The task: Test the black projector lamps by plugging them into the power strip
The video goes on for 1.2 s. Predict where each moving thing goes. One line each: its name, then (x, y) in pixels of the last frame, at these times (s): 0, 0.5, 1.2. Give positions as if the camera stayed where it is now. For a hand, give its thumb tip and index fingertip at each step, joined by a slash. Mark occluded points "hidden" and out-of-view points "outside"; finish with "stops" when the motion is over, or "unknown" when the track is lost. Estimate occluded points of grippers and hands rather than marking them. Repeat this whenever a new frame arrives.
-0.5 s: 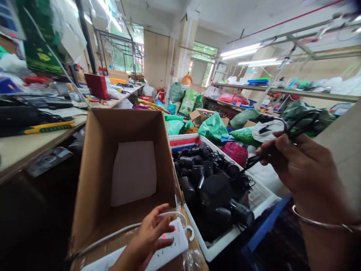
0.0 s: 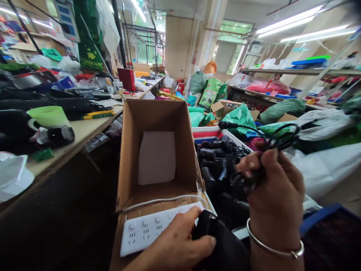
black projector lamp with cord: (220, 245) (186, 241) (155, 203)
left hand: (211, 240)/(212, 231) (171, 244)/(172, 225) (130, 210)/(132, 197)

